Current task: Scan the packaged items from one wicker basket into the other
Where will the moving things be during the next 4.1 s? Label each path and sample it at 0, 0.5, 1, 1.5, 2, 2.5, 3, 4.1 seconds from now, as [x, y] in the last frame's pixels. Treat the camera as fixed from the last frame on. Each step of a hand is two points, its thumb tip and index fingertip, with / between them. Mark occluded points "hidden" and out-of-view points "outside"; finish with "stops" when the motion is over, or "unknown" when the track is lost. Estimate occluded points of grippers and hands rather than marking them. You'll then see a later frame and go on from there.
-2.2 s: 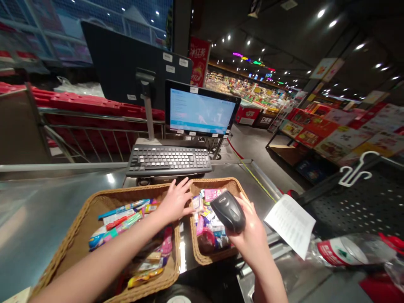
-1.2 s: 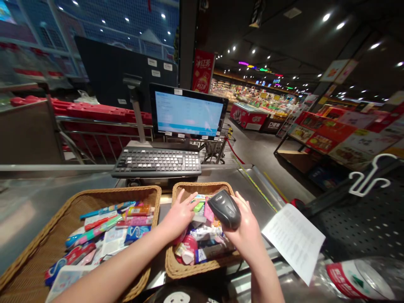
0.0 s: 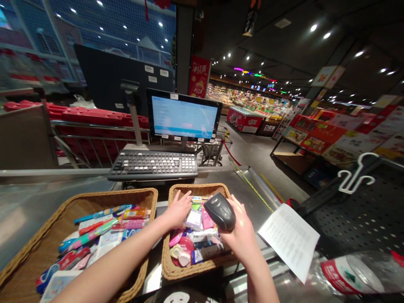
black barcode scanner: [220, 211] [216, 212] [193, 216] [147, 232] [117, 244] [107, 249] [109, 244] [112, 237]
flat purple box with white label: [193, 219] [190, 203] [166, 191] [118, 190] [89, 200] [79, 205] [76, 211] [88, 251]
left hand: [186, 228]/[193, 207] [179, 209]/[185, 193] [153, 200]/[157, 182] [103, 202]/[105, 182] [73, 214]/[76, 192] [63, 219]/[65, 195] [64, 225]/[67, 202] [72, 270]/[87, 234]
right hand: [222, 225]/[220, 203] [217, 224]/[216, 201] [198, 231]/[193, 206] [152, 246]/[147, 222] [125, 264]/[115, 233] [113, 268]/[106, 237] [112, 263]/[108, 234] [118, 254]/[110, 230]

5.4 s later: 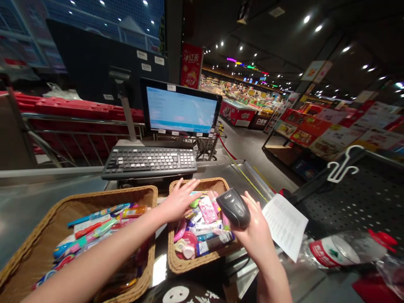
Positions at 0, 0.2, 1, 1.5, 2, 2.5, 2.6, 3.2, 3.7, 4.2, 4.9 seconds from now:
black barcode scanner: [234, 208] [238, 206] [241, 207] [234, 206] [218, 211] [181, 212] [172, 213] [143, 215] [143, 217] [137, 220] [133, 230]
small pink packet: [208, 210] [208, 210] [213, 209] [211, 193] [200, 184] [161, 181] [151, 181] [123, 178] [118, 178] [104, 188] [109, 224]
left hand: [190, 207]/[201, 195] [202, 207]/[216, 199] [212, 204]/[218, 203] [202, 191]/[205, 187] [188, 186]/[193, 178] [145, 187]/[153, 175] [135, 188]/[144, 174] [106, 182]/[120, 168] [105, 185]/[116, 170] [95, 199]/[103, 181] [106, 232]/[111, 217]
right hand: [232, 221]/[233, 200] [237, 219]/[236, 199] [242, 219]/[241, 199] [237, 219]/[234, 201] [225, 226]/[219, 202] [188, 230]/[183, 207] [180, 231]/[173, 208] [150, 232]/[143, 207] [150, 235]/[141, 210] [142, 237]/[138, 211] [138, 249]/[130, 227]

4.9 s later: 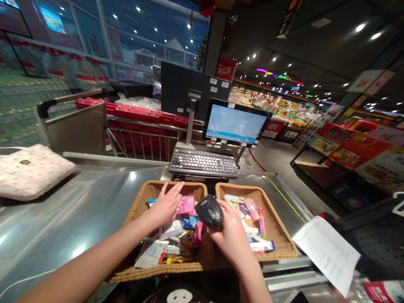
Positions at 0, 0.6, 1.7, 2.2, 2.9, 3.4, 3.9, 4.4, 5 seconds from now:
black barcode scanner: [210, 212] [217, 221] [267, 219] [271, 215] [274, 213] [272, 212] [275, 213] [268, 208] [241, 206]
small pink packet: [186, 205] [194, 212] [189, 207] stops
long pack of pencils: [234, 199] [234, 199] [234, 199] [234, 199] [239, 201] [238, 202] [244, 199] [239, 188] [216, 181]
left hand: [179, 211]/[180, 200] [197, 210]/[197, 201] [237, 203]/[237, 203] [237, 197]/[238, 198] [242, 211]/[241, 208] [235, 206]/[236, 202] [239, 201]/[239, 199] [231, 192]/[234, 186] [205, 186]/[210, 179]
right hand: [215, 227]/[208, 209] [224, 236]/[216, 217] [272, 234]/[266, 211] [275, 228]/[270, 205] [277, 226]/[273, 206] [276, 225]/[272, 205] [278, 225]/[274, 206] [272, 221]/[268, 201] [245, 218]/[240, 199]

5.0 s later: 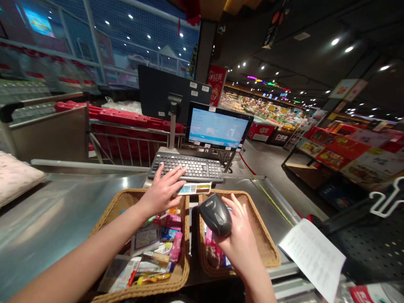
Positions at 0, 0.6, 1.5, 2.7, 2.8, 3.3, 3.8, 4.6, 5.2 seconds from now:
black barcode scanner: [216, 215] [182, 222] [170, 226] [155, 233] [155, 233] [179, 230] [245, 224] [257, 220] [258, 218]
long pack of pencils: [193, 189] [161, 190] [148, 194] [112, 234] [113, 237] [123, 235] stops
left hand: [180, 195]/[186, 186] [146, 197]/[153, 189] [134, 202]/[141, 193] [106, 246]/[110, 235] [112, 247]/[111, 234] [142, 218]/[144, 209] [203, 214]/[204, 207] [214, 221]/[216, 220] [208, 211]/[209, 216]
right hand: [220, 229]/[215, 207] [187, 237]/[181, 213] [178, 242]/[170, 217] [160, 250]/[154, 223] [161, 250]/[153, 225] [185, 248]/[177, 223] [249, 241]/[245, 216] [263, 238]/[256, 214] [264, 233]/[256, 212]

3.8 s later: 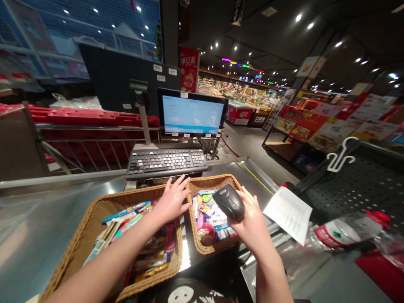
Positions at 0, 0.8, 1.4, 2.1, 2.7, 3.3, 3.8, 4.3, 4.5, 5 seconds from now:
black barcode scanner: [229, 203] [240, 197] [241, 194] [233, 192] [205, 192] [180, 203] [166, 209] [160, 212] [159, 214] [159, 218]
orange patterned pen in wrapper: hidden [203, 204] [203, 201] [199, 178] [176, 172] [150, 175] [134, 186] [127, 204] [128, 211] [143, 208]
left hand: [190, 203]/[191, 196] [204, 207]/[206, 205] [195, 199]/[198, 204] [180, 191]/[184, 188] [153, 189]/[159, 184] [119, 196]/[128, 189] [100, 208]/[111, 202] [99, 219]/[108, 217] [105, 222]/[112, 222] [107, 222]/[116, 223]
right hand: [234, 216]/[228, 196] [246, 211]/[238, 192] [246, 207]/[238, 190] [237, 203]/[233, 184] [210, 205]/[204, 183] [186, 217]/[177, 198] [171, 225]/[163, 203] [163, 227]/[156, 207] [163, 228]/[155, 209] [165, 233]/[153, 219]

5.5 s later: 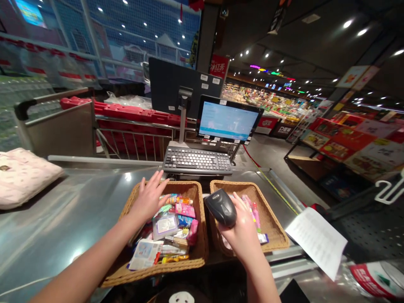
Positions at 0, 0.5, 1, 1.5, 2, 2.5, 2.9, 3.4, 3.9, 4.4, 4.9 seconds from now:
black barcode scanner: [220, 208] [264, 208] [273, 207] [280, 205] [281, 204] [280, 202] [277, 201] [258, 194] [234, 198] [218, 205] [209, 206]
white marker with blue cap: hidden hidden hidden hidden [241, 197] [248, 195] [247, 190] [237, 177] [214, 167] [199, 168] [187, 178]
left hand: [167, 193]/[169, 181] [213, 196]/[217, 190] [226, 212]/[226, 215] [247, 211]/[252, 209] [237, 209]/[239, 212] [240, 193]/[240, 196] [241, 188]/[237, 191] [227, 177]/[222, 181] [203, 169]/[198, 174] [187, 172]/[183, 176] [175, 181]/[171, 186]
right hand: [224, 220]/[218, 203] [265, 220]/[264, 202] [276, 218]/[275, 202] [281, 215]/[282, 200] [282, 215]/[282, 199] [280, 211]/[282, 198] [276, 211]/[279, 196] [261, 207]/[259, 189] [240, 212]/[234, 192] [223, 219]/[217, 198] [214, 221]/[208, 202]

